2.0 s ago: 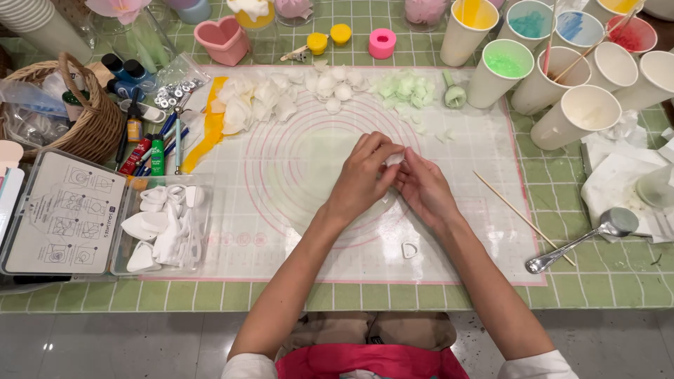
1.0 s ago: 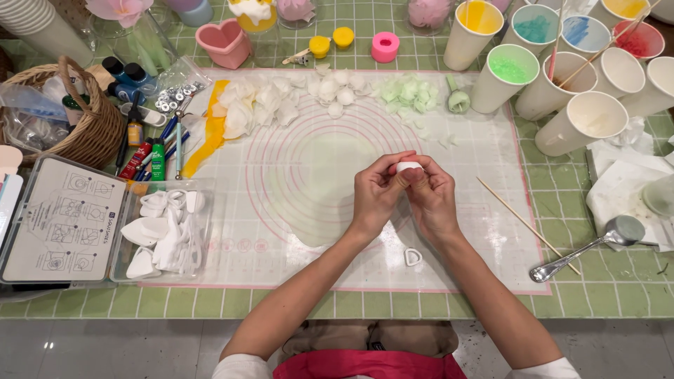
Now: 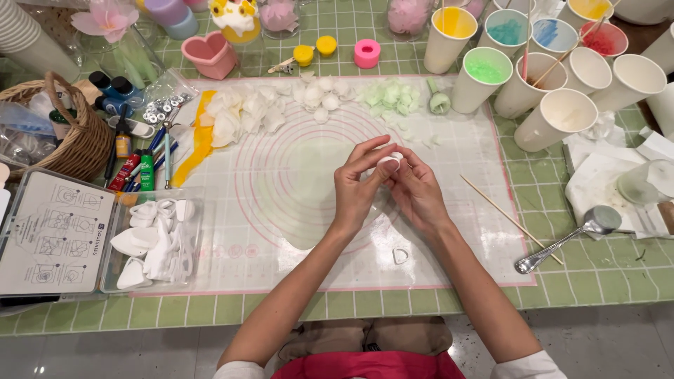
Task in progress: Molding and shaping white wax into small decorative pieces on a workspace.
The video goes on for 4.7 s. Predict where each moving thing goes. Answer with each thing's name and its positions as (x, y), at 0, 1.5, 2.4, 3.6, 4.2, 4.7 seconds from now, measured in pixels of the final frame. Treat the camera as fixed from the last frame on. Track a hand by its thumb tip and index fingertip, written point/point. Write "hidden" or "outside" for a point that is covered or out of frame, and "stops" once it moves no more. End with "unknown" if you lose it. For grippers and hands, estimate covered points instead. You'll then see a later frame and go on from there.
white petal-shaped ring cutter: (400, 256) (400, 256) (400, 256) (400, 256) (400, 252) (354, 210)
white convex petal mold half: (389, 160) (343, 159) (349, 165) (336, 153) hidden hidden
white concave petal mold half: (397, 157) (412, 162) (413, 186) (449, 165) (454, 161) (401, 221)
thin translucent wax petal: hidden (369, 148) (383, 159) (427, 156) (431, 144) (431, 144)
left hand: (391, 162)/(394, 146) (371, 149)/(365, 152) (381, 159)/(380, 159) (352, 155)/(348, 148) (402, 268)/(405, 246) (365, 226)/(353, 206)
right hand: (403, 164)/(391, 147) (428, 153)/(415, 151) (390, 168)/(391, 161) (429, 159)/(433, 157) (441, 153)/(445, 145) (384, 216)/(373, 203)

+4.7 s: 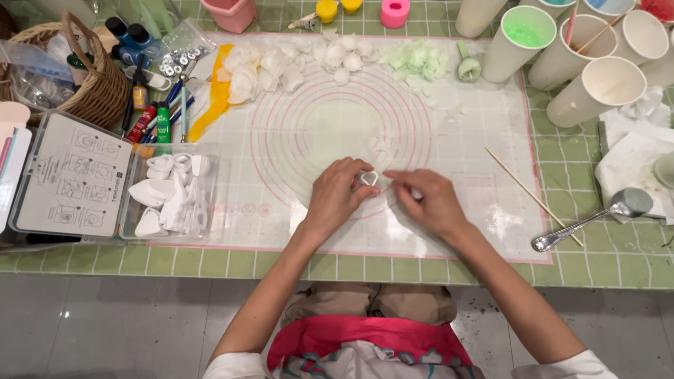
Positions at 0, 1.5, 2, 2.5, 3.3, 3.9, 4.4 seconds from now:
white petal-shaped ring cutter: (369, 178) (380, 184) (372, 176) (372, 175) (368, 178) (366, 157) (381, 175)
white convex petal mold half: hidden hidden hidden hidden hidden (346, 152) (360, 176)
left hand: (378, 196)/(367, 176) (379, 187)/(371, 187) (375, 184)/(370, 168) (378, 184)/(369, 167) (364, 190)/(364, 178) (368, 170)/(368, 165) (381, 180)/(382, 171)
right hand: (399, 187)/(388, 173) (393, 198)/(382, 192) (392, 194)/(384, 160) (377, 204)/(385, 165) (376, 206)/(382, 172) (375, 206)/(382, 175) (393, 177)/(382, 175)

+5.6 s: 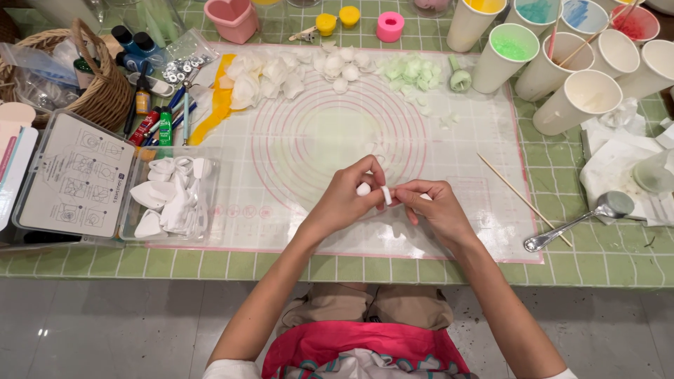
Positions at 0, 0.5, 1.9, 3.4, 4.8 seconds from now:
white petal-shaped ring cutter: (386, 195) (393, 225) stops
white convex petal mold half: (363, 189) hidden (377, 162) (378, 168) (411, 178)
white concave petal mold half: (425, 197) (437, 197) (404, 176) (412, 163) (419, 177)
thin translucent wax petal: (394, 196) (422, 173) (405, 172) (411, 161) hidden
left hand: (384, 192)/(378, 185) (395, 207)/(399, 199) (406, 171)/(392, 167) (410, 159)/(403, 133) (433, 180)/(416, 172)
right hand: (399, 193)/(391, 196) (426, 175)/(418, 179) (416, 171)/(402, 162) (424, 169)/(417, 154) (435, 181)/(409, 163)

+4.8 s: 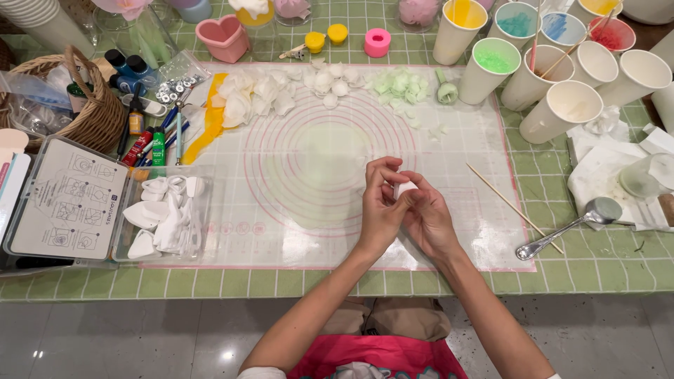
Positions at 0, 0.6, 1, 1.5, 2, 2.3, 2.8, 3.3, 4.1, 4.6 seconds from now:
white convex petal mold half: (401, 191) (411, 196) (411, 196) (406, 180) (399, 150) (402, 147) (407, 146) (376, 144) (374, 158) (362, 155)
white concave petal mold half: (409, 188) (417, 191) (416, 190) (410, 178) (402, 148) (405, 146) (416, 147) (415, 151) (411, 156) (425, 179)
thin translucent wax petal: hidden hidden hidden hidden hidden hidden hidden (414, 153) (403, 159) (392, 159)
left hand: (422, 192)/(405, 184) (408, 207)/(404, 168) (410, 203)/(412, 180) (408, 183)/(408, 179) (401, 148)/(400, 148) (405, 146)/(402, 146) (397, 141)/(404, 130) (378, 140)/(384, 132) (401, 159)/(399, 151) (386, 152)/(383, 154)
right hand: (425, 192)/(399, 175) (418, 203)/(418, 182) (414, 220)/(426, 175) (417, 184)/(413, 183) (411, 149)/(403, 151) (411, 146)/(406, 148) (408, 154)/(414, 128) (419, 152)/(406, 145) (410, 160)/(405, 155) (399, 168)/(405, 157)

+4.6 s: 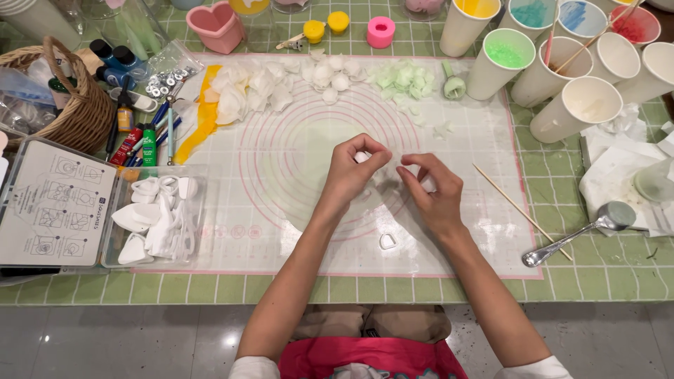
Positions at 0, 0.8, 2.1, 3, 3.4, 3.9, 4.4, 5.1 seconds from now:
white petal-shaped ring cutter: (388, 241) (388, 241) (385, 237) (349, 205) stops
white concave petal mold half: (428, 183) (430, 182) hidden (437, 167) (457, 140) (393, 211) hidden hidden
thin translucent wax petal: (393, 160) (397, 159) (428, 119) hidden hidden hidden hidden hidden
left hand: (387, 154)/(384, 157) (390, 153)/(386, 157) (386, 252)/(383, 230) (342, 215)/(354, 198) (345, 209)/(345, 190) stops
right hand: (400, 171)/(407, 160) (404, 164)/(405, 156) (433, 126)/(437, 115) (411, 166)/(414, 156) (440, 134)/(442, 120) (377, 206)/(359, 193) (371, 210)/(355, 197) (366, 218)/(366, 208)

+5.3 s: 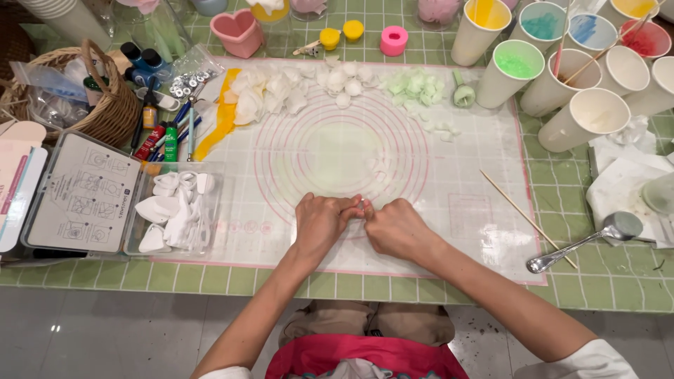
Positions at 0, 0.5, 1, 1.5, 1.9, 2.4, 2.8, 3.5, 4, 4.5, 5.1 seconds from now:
white petal-shaped ring cutter: (362, 205) (366, 210) (361, 207) (358, 210) (360, 209) (359, 216) (375, 160) (385, 175) (385, 178) (378, 166) (392, 230)
white convex petal mold half: hidden hidden hidden hidden hidden hidden (346, 164) (359, 168) (360, 170) (351, 163) hidden
white concave petal mold half: hidden hidden hidden hidden hidden hidden (423, 195) (421, 187) (420, 190) (437, 175) (437, 177)
left hand: (361, 210)/(358, 202) (363, 216)/(358, 206) (362, 216)/(357, 202) (361, 217)/(359, 204) (361, 220)/(358, 211) (362, 224)/(358, 215) (377, 167)/(383, 159) (386, 174)/(390, 172) (384, 180)/(389, 177) (382, 167)/(385, 164) (390, 224)/(397, 220)
right hand: (377, 227)/(369, 200) (377, 227)/(370, 213) (388, 226)/(379, 208) (389, 225)/(380, 206) (390, 227)/(381, 208) (389, 228)/(380, 209) (392, 191)/(398, 154) (392, 182)/(387, 165) (389, 187)/(385, 170) (411, 167)/(406, 168) (415, 167)/(408, 167)

